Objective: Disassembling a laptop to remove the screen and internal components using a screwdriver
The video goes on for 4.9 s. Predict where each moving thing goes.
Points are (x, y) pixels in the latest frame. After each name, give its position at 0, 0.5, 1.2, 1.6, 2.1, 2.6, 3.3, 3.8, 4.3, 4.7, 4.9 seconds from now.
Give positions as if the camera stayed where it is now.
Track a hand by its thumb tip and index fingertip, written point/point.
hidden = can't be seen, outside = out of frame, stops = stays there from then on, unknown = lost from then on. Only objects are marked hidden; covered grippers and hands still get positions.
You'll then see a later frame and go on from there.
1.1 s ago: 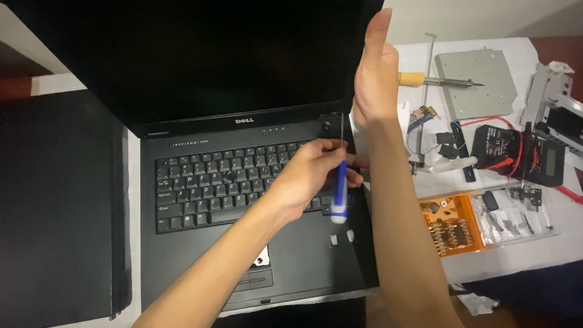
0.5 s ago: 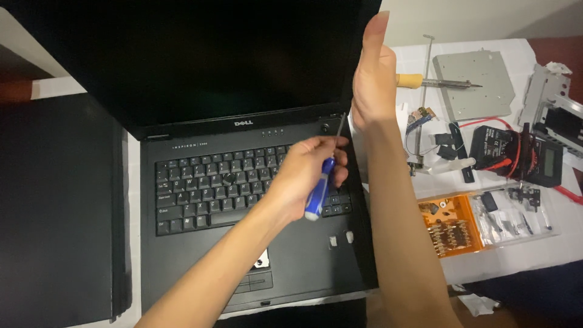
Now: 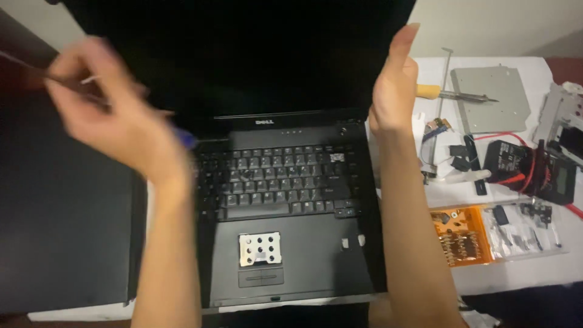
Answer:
blue-handled screwdriver: (118, 108) (157, 140) (137, 105) (139, 103) (139, 101) (139, 102) (141, 101) (144, 101) (140, 107) stops
black Dell laptop screen: (251, 56) (245, 51) (245, 35) (247, 35) (246, 36) (245, 38) (247, 36) (247, 30) (242, 43) stops
left hand: (102, 52)/(102, 50) (144, 55)/(126, 78) (149, 54)/(147, 68) (151, 52)/(150, 70) (152, 52)/(150, 71) (152, 53)/(150, 71) (155, 51)/(155, 65) (156, 53)/(149, 81) (147, 53)/(142, 61) stops
right hand: (413, 26)/(399, 73) (420, 31)/(401, 77) (392, 100)/(371, 117) (401, 93)/(372, 116) (396, 90)/(377, 126) (394, 91)/(375, 127) (372, 120)/(377, 118) (374, 136)/(379, 139) (446, 228)/(441, 225) (449, 231)/(439, 222) (442, 231)/(432, 224)

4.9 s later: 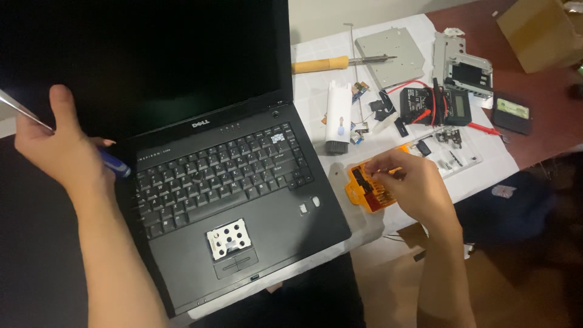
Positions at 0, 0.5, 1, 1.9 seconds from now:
blue-handled screwdriver: (68, 141) (61, 140) (52, 137) (27, 226)
black Dell laptop screen: (157, 59) (150, 61) (142, 33) (132, 65)
left hand: (58, 86)/(55, 92) (55, 90)/(48, 131) (44, 83)/(50, 107) outside/(12, 153)
right hand: (379, 175)/(370, 172) (343, 90)/(339, 76) (288, 53)/(279, 45) (319, 37)/(326, 74)

